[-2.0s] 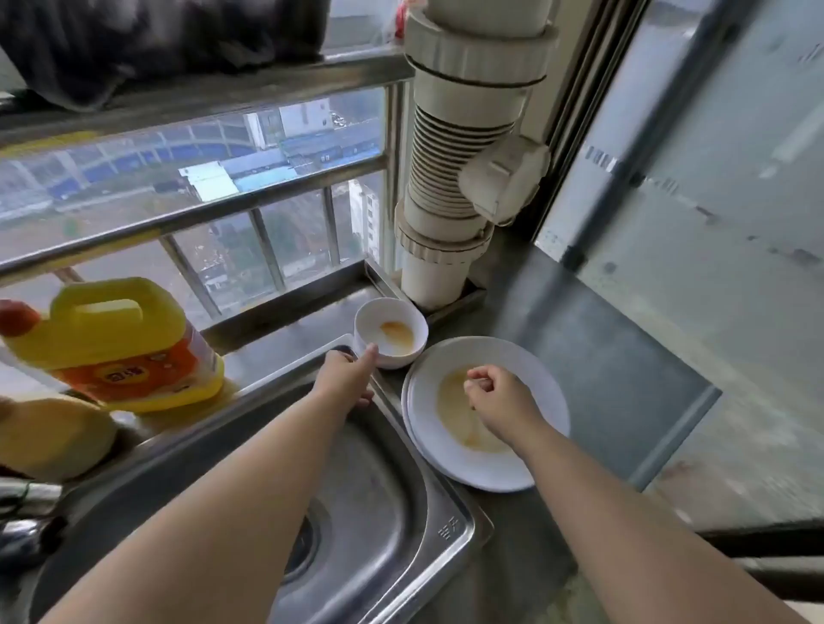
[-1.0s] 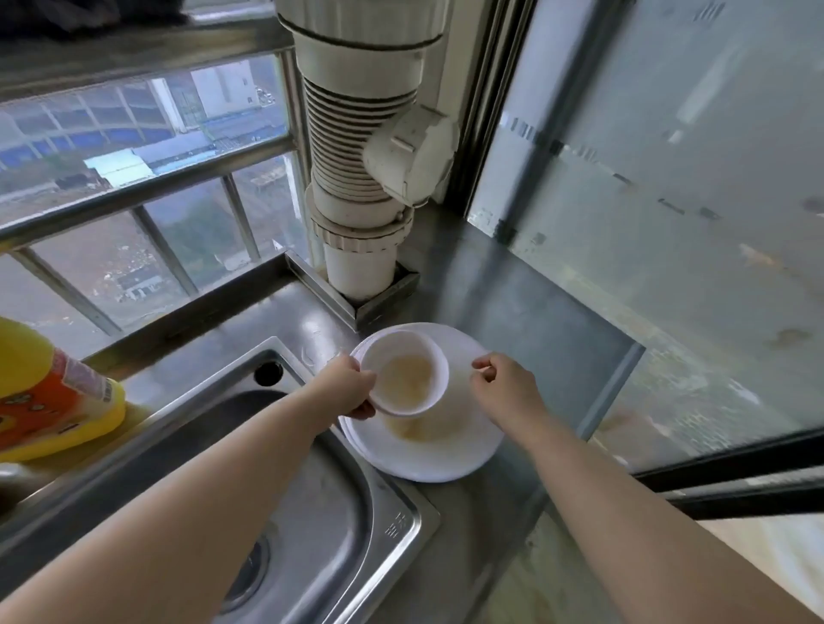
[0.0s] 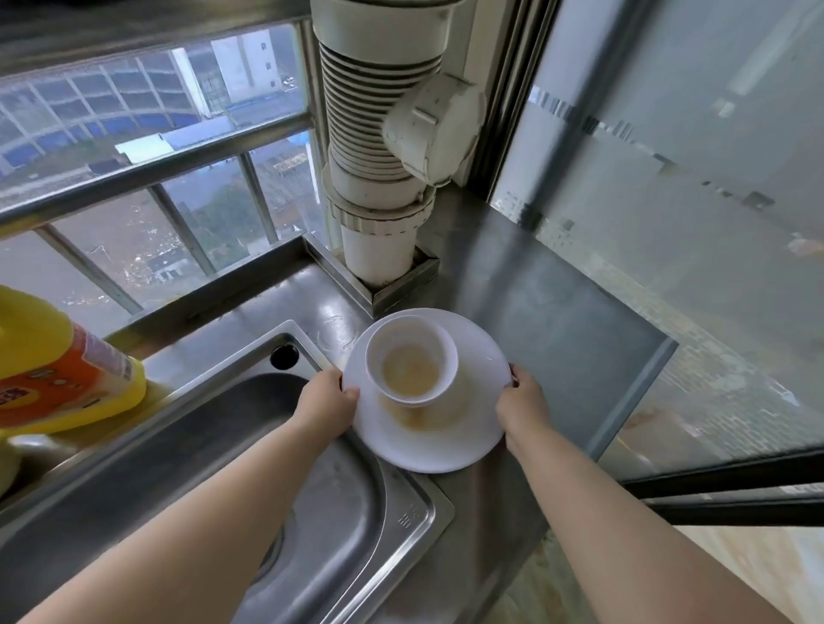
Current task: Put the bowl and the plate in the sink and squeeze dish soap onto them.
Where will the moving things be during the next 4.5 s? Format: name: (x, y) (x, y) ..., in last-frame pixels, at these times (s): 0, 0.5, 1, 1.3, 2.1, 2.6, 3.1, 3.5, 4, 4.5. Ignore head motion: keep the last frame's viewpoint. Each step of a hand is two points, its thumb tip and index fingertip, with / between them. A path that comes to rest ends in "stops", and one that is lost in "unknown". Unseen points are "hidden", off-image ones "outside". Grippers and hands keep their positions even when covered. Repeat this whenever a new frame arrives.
small white bowl: (412, 359) (281, 416) (186, 561) (203, 564) (151, 588) stops
stack of white plates: (427, 391) (311, 443) (218, 556) (234, 557) (225, 558) stops
yellow dish soap pump bottle: (54, 369) (54, 369) (54, 369) (54, 369) (54, 369) (54, 369) (126, 361) (292, 455) (300, 469) (313, 504)
left hand: (352, 386)/(348, 395) (216, 483)/(217, 478) outside outside outside outside outside outside outside/(207, 620) (163, 527)/(218, 532)
right hand: (508, 385)/(498, 364) (393, 393)/(381, 396) (268, 499)/(267, 485) (282, 498)/(277, 484) (194, 526)/(190, 503) outside (19, 336)/(68, 309) (247, 425)/(273, 416) (250, 458)/(256, 455) (268, 522)/(282, 507)

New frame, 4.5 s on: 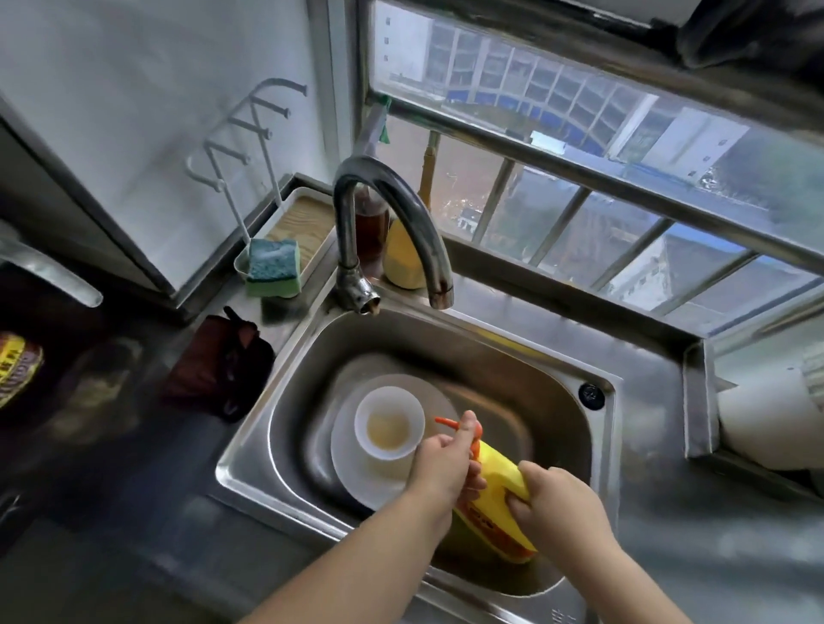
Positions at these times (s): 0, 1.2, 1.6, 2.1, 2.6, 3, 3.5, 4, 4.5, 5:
yellow dish soap pump bottle: (497, 501) (513, 478) (491, 483) (490, 488) (482, 496) (456, 488) (447, 478) (464, 477) (486, 487) (565, 342)
left hand: (464, 406)/(471, 446) (476, 385)/(491, 420) (457, 384)/(473, 419) (461, 400)/(470, 438) (431, 414)/(451, 458) (401, 433)/(425, 469) (401, 435)/(419, 470) (417, 425)/(429, 455) (441, 422)/(449, 457) (415, 372)/(409, 381)
right hand: (498, 482)/(509, 485) (517, 463)/(522, 464) (494, 450)/(498, 453) (491, 474)/(494, 469) (479, 481)/(481, 469) (456, 481)/(457, 476) (444, 477)/(451, 479) (457, 471)/(464, 467) (480, 483)/(487, 476) (587, 313)/(596, 317)

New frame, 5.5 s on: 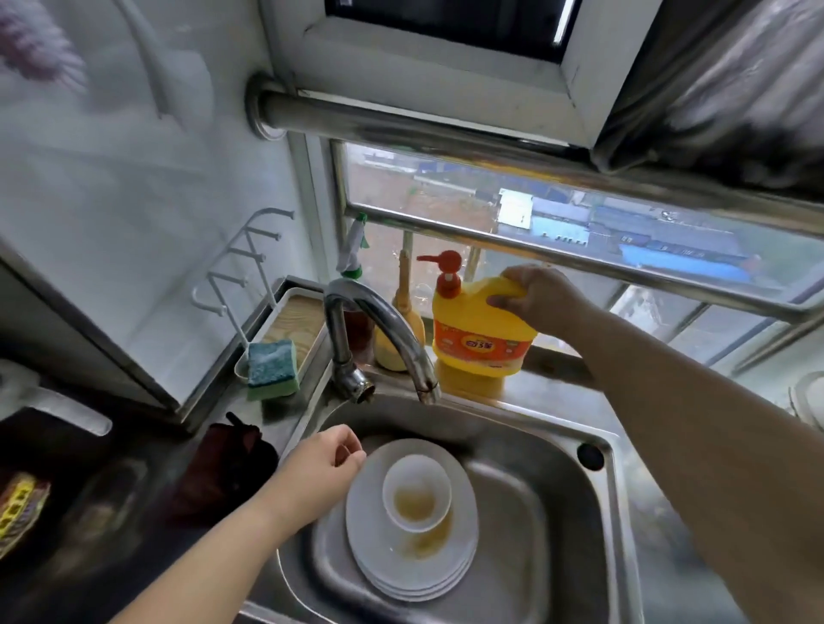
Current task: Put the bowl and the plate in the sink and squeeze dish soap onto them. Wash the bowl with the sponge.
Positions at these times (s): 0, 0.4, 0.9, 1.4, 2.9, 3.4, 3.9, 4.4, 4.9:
small white bowl: (417, 493) (417, 493) (417, 493) (417, 493) (417, 494) (414, 518) (405, 517) (408, 525) (406, 526)
green sponge with scouring pad: (272, 368) (272, 368) (272, 368) (274, 369) (483, 558) (488, 576) (494, 590) (494, 594) (488, 579)
left hand: (363, 449)/(362, 459) (367, 449)/(366, 459) (280, 423)/(265, 409) (266, 376)/(260, 380) (386, 487)/(384, 485) (381, 485)/(386, 487) (375, 504)/(377, 492) (386, 494)/(384, 485) (381, 502)/(392, 482)
right hand: (487, 296)/(495, 279) (507, 306)/(525, 254) (418, 463)/(405, 437) (375, 499)/(365, 482) (467, 549)/(491, 530) (472, 567)/(497, 543) (477, 579)/(502, 554) (476, 583)/(501, 558) (473, 570)/(496, 544)

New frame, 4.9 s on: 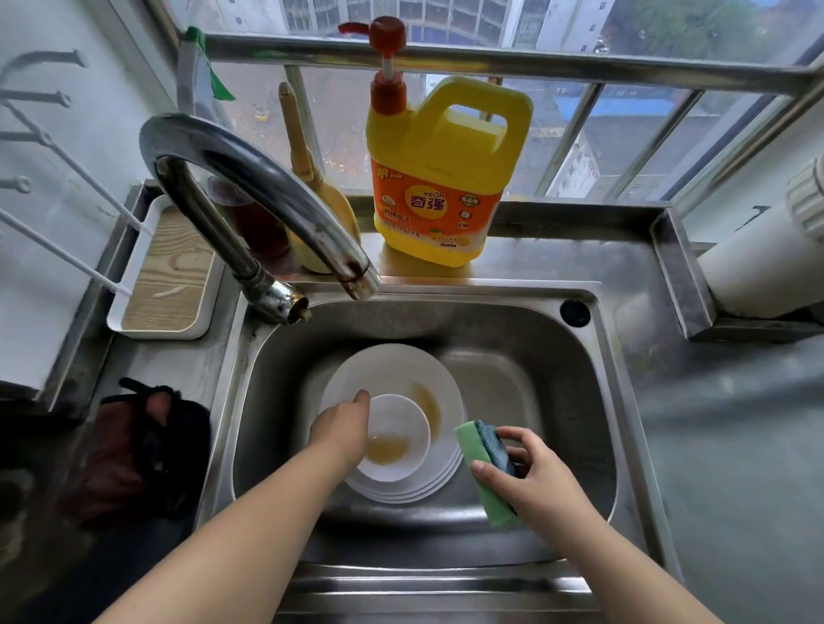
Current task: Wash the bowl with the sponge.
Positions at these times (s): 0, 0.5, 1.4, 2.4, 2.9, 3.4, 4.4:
small white bowl: (390, 436) (428, 394) (530, 376) (472, 399) (474, 440) (469, 394) (458, 413)
green sponge with scouring pad: (488, 468) (535, 451) (624, 484) (464, 438) (491, 442) (465, 426) (464, 457)
left hand: (355, 420)/(363, 397) (386, 394)/(386, 377) (490, 377)/(490, 362) (436, 414)/(457, 351) (433, 436)/(481, 401) (445, 423)/(441, 350) (428, 440)/(443, 350)
right hand: (470, 465)/(490, 431) (516, 447)/(535, 420) (597, 468)/(617, 436) (463, 467)/(440, 429) (503, 493)/(488, 454) (466, 500)/(461, 460) (487, 490)/(457, 447)

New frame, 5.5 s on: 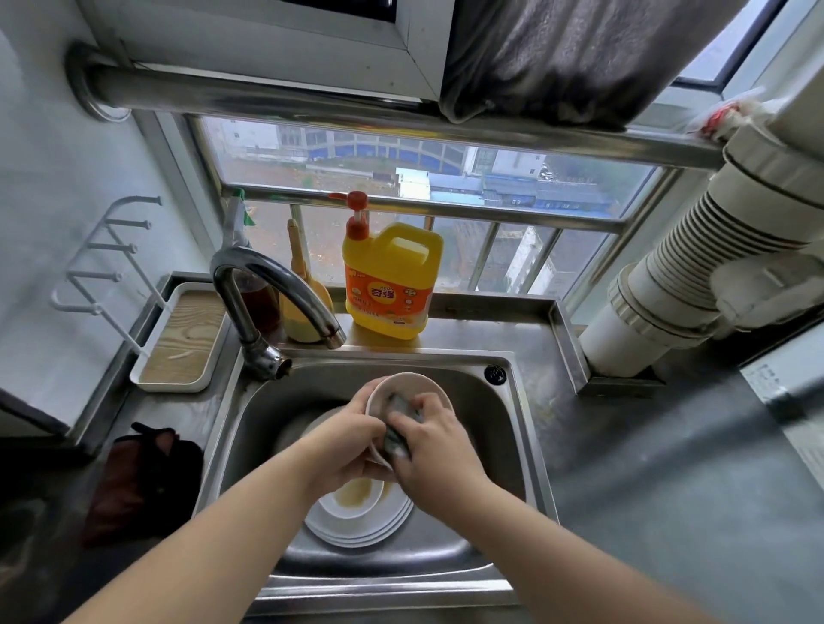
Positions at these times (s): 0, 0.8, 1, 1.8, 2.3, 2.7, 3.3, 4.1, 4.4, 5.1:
small white bowl: (409, 412) (395, 433) (408, 410) (403, 420) (408, 395) (412, 422) (395, 424) (408, 416) (417, 391) (406, 398)
green sponge with scouring pad: (399, 427) (405, 459) (396, 451) (391, 466) (401, 436) (419, 397) (454, 470) (466, 427) (404, 398) (458, 383)
left hand: (381, 444)/(411, 388) (367, 440)/(398, 397) (390, 426)/(388, 381) (368, 443)/(397, 395) (390, 414)/(389, 359) (384, 420)/(426, 372) (370, 430)/(380, 414) (397, 422)/(395, 433) (406, 421)/(425, 412) (370, 385)/(397, 375)
right hand: (384, 442)/(373, 405) (431, 491)/(415, 453) (388, 495)/(393, 461) (394, 489)/(391, 445) (400, 461)/(407, 431) (445, 414)/(423, 407) (454, 477)/(431, 400) (483, 430)/(464, 386) (398, 419)/(394, 366) (459, 369)/(450, 348)

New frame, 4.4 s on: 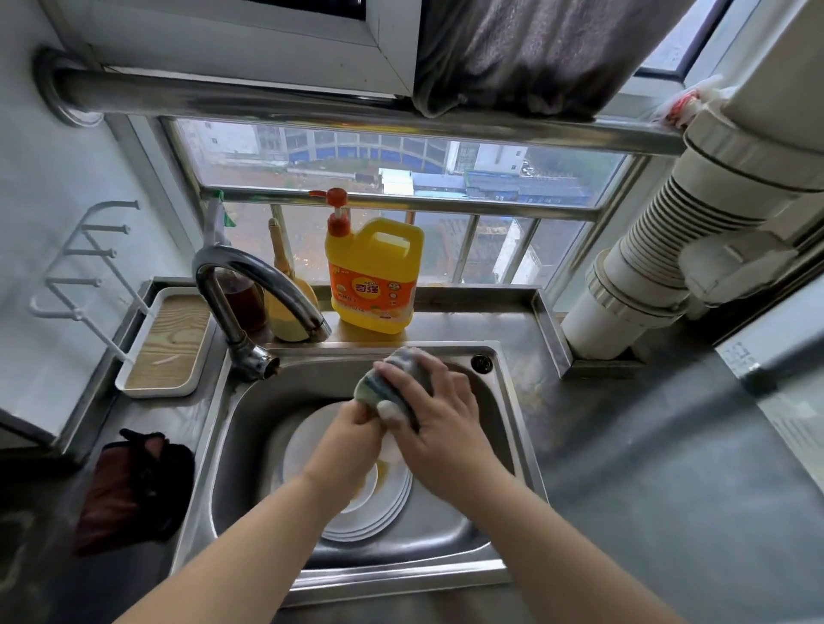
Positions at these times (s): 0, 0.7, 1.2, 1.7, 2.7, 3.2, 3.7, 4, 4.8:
small white bowl: (403, 380) (393, 388) (393, 386) (416, 393) (403, 361) (389, 363) (396, 382) (385, 375) (387, 382)
green sponge with scouring pad: (390, 386) (443, 370) (408, 393) (465, 363) (460, 383) (415, 400) (440, 383) (417, 382) (446, 369)
left hand: (393, 410)/(412, 400) (357, 377)/(383, 366) (392, 386)/(416, 383) (382, 393)/(401, 382) (364, 365)/(380, 342) (358, 360)/(382, 351) (367, 381)/(381, 365) (355, 376)/(370, 361) (358, 384)/(356, 371)
right hand: (384, 406)/(379, 356) (444, 356)/(434, 337) (403, 427)/(399, 373) (457, 356)/(461, 327) (451, 375)/(466, 351) (406, 433)/(407, 381) (437, 414)/(431, 356) (410, 414)/(410, 350) (436, 362)/(436, 338)

